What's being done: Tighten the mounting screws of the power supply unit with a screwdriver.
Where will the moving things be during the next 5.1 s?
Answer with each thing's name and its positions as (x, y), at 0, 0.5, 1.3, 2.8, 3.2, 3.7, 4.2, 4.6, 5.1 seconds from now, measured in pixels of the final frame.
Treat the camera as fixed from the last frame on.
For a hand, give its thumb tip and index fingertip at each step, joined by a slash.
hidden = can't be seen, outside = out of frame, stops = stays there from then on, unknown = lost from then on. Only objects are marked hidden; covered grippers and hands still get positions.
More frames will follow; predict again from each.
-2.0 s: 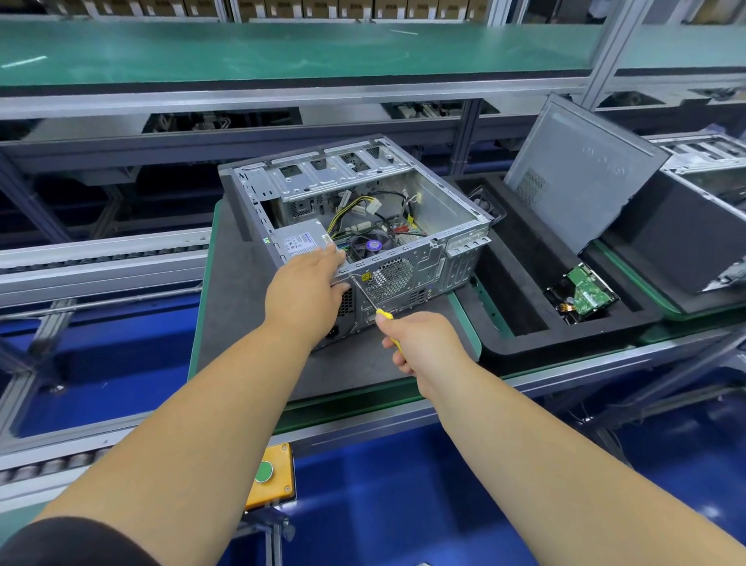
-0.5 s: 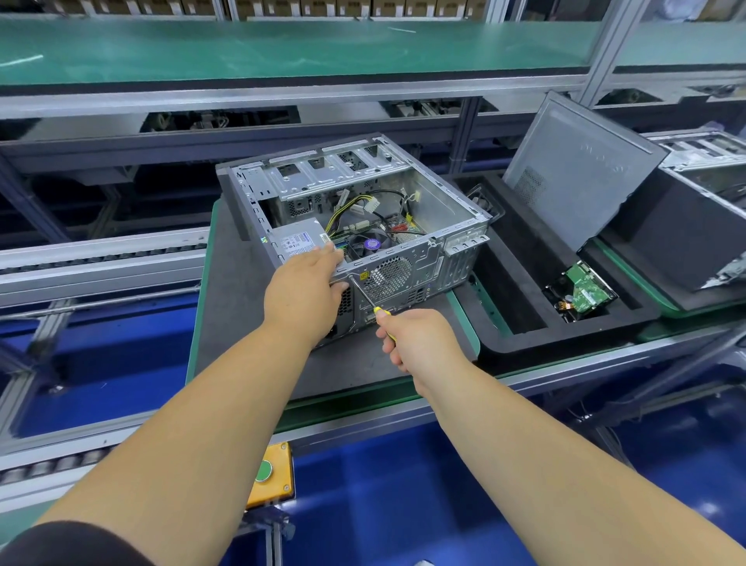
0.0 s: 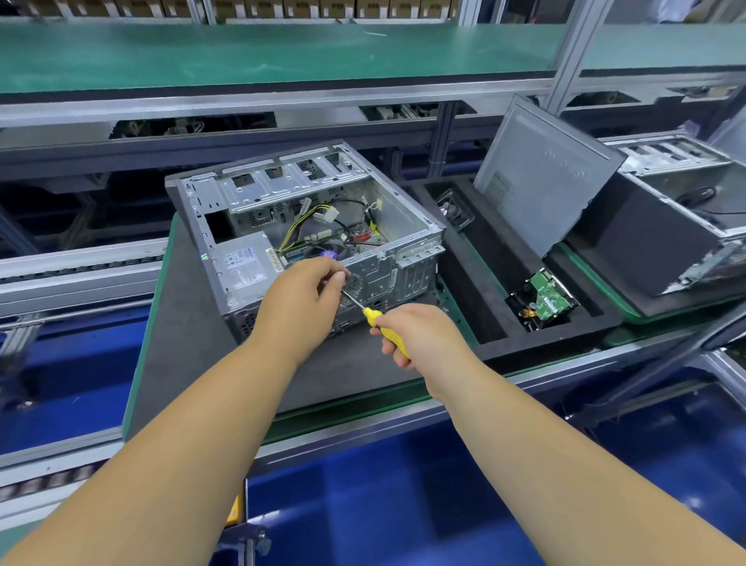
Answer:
yellow and grey screwdriver: (373, 317) (490, 293) (488, 317) (556, 259) (570, 260) (521, 267) (357, 322) (279, 359) (265, 363)
small metal screw: hidden hidden hidden (500, 279) (506, 279) (453, 282) (312, 298) (250, 327) (246, 328)
left hand: (336, 273)/(349, 277) (434, 294)/(448, 295) (452, 294)/(462, 293) (488, 281)/(494, 285) (491, 282)/(498, 282) (435, 284)/(444, 283) (308, 290)/(321, 293) (251, 316)/(264, 319) (249, 320)/(261, 317)
right hand: (376, 317)/(371, 333) (509, 281)/(507, 289) (491, 306)/(500, 314) (578, 243)/(570, 254) (600, 243)/(588, 256) (530, 264)/(538, 264) (363, 333)/(368, 323) (278, 367)/(292, 364) (263, 370)/(276, 367)

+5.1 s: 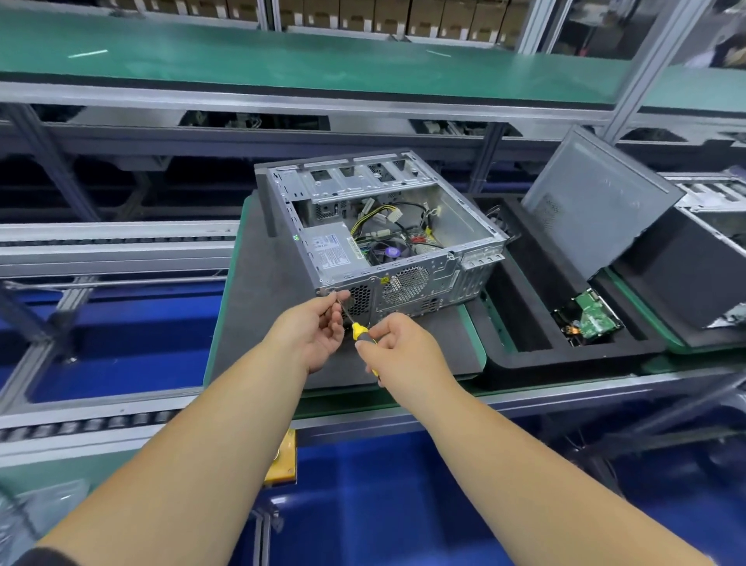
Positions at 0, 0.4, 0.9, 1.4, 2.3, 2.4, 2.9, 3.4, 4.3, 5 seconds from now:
right hand: (357, 338)/(367, 337) (357, 337)/(364, 337) (358, 336)/(345, 355) (364, 332)/(345, 357) (341, 332)/(343, 349) (349, 328)/(341, 351) (342, 331)/(344, 348) (336, 326)/(341, 345) (349, 322)/(339, 353) (346, 329)/(345, 353)

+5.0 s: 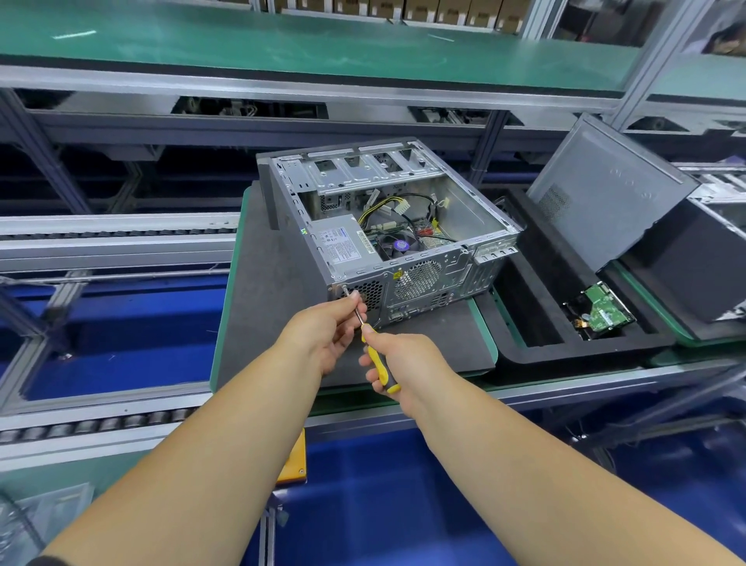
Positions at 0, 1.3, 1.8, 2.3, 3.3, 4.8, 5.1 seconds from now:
yellow and grey screwdriver: (371, 343) (368, 340) (372, 338) (428, 313) (571, 277) (571, 259) (620, 237)
small metal screw: hidden hidden hidden hidden hidden (553, 283) (591, 263)
left hand: (359, 293)/(360, 300) (359, 289)/(354, 304) (362, 290)/(358, 303) (383, 310)/(383, 314) (498, 296)/(502, 296) (517, 287)/(513, 289) (542, 274)/(541, 281)
right hand: (360, 327)/(359, 352) (368, 318)/(354, 351) (371, 320)/(351, 352) (449, 303)/(452, 304) (578, 266)/(578, 264) (573, 246)/(574, 246) (630, 220)/(630, 222)

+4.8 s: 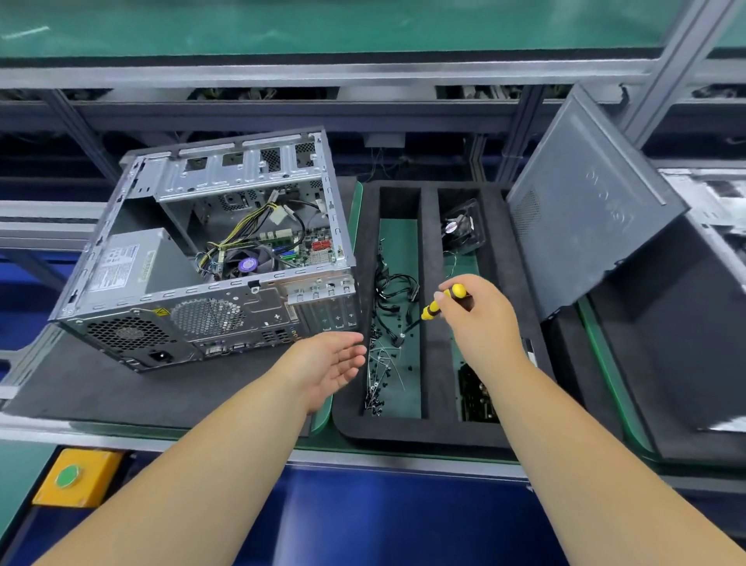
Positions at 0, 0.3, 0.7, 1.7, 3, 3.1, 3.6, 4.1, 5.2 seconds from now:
yellow and grey screwdriver: (432, 309) (461, 295) (471, 297) (358, 303) (4, 264) (19, 268) (122, 264) (151, 280) (124, 441)
open computer case with power supply: (216, 251) (216, 251) (216, 251) (216, 251) (216, 251) (216, 251) (215, 250) (215, 263) (214, 311)
small metal screw: (396, 341) (404, 330) (400, 322) (277, 337) outside outside (71, 225) (102, 234) (58, 375)
left hand: (359, 337)/(363, 337) (396, 323)/(402, 332) (397, 318)/(403, 318) (286, 320)/(288, 325) (3, 281)/(4, 282) outside (36, 293)/(38, 252) (59, 325)/(78, 290) (4, 476)/(13, 439)
right hand: (441, 292)/(439, 292) (485, 270)/(479, 273) (509, 271)/(497, 271) (401, 276)/(387, 269) (23, 254)/(14, 245) (38, 269)/(19, 254) (135, 274)/(131, 281) (155, 289)/(169, 291) (132, 465)/(136, 460)

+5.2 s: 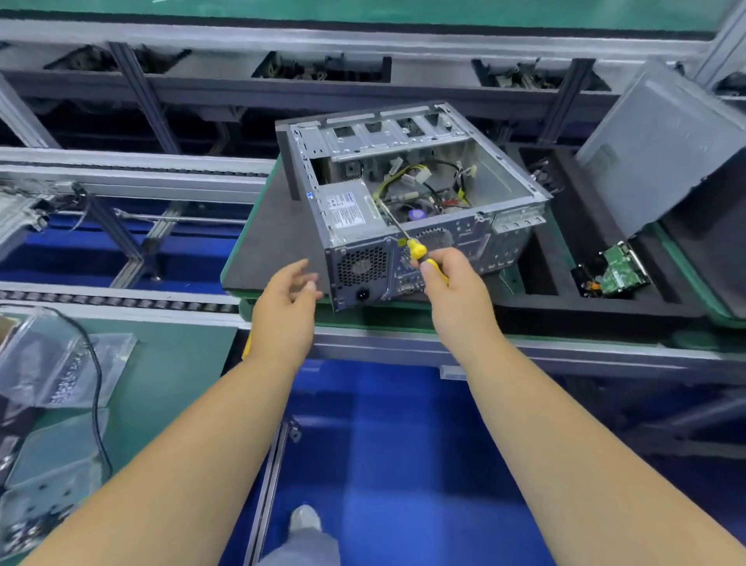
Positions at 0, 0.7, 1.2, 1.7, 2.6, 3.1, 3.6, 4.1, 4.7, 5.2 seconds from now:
yellow and grey screwdriver: (416, 249) (378, 347) (366, 344) (360, 342) stops
small metal screw: (378, 200) (345, 305) (342, 301) (340, 301) hidden hidden hidden hidden hidden hidden
left hand: (308, 285)/(311, 261) (346, 309)/(353, 309) stops
right hand: (426, 262)/(419, 265) (388, 358)/(383, 360) (370, 355)/(368, 358) (368, 345)/(357, 357) (363, 342)/(356, 358) (364, 338)/(352, 357) (357, 341)/(354, 356) (361, 336)/(354, 355) (368, 337)/(350, 356) (362, 336)/(352, 357)

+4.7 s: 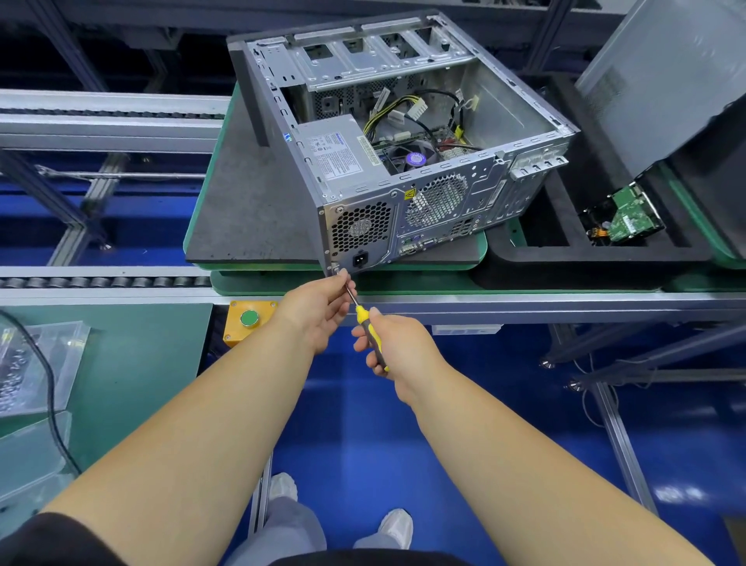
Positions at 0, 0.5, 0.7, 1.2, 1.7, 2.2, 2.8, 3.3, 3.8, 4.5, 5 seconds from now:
yellow and grey screwdriver: (364, 319) (363, 320) (363, 317) (364, 319) (367, 317) (366, 316) (363, 317) (361, 316) (367, 316) (608, 296) (644, 223)
left hand: (346, 273)/(351, 278) (344, 273)/(352, 276) (344, 278)/(353, 278) (351, 270)/(350, 284) (346, 278)/(353, 279) (352, 271)/(351, 282) (356, 269)/(349, 281) (356, 268)/(350, 281) (358, 269)/(352, 283) (537, 274)/(527, 283) (524, 222)/(534, 224)
right hand: (373, 310)/(354, 334) (366, 310)/(357, 334) (373, 307)/(351, 334) (372, 307)/(353, 335) (376, 305)/(355, 334) (373, 302)/(356, 331) (364, 303)/(356, 331) (365, 305)/(354, 334) (370, 304)/(359, 334) (629, 294)/(626, 296) (679, 217)/(670, 219)

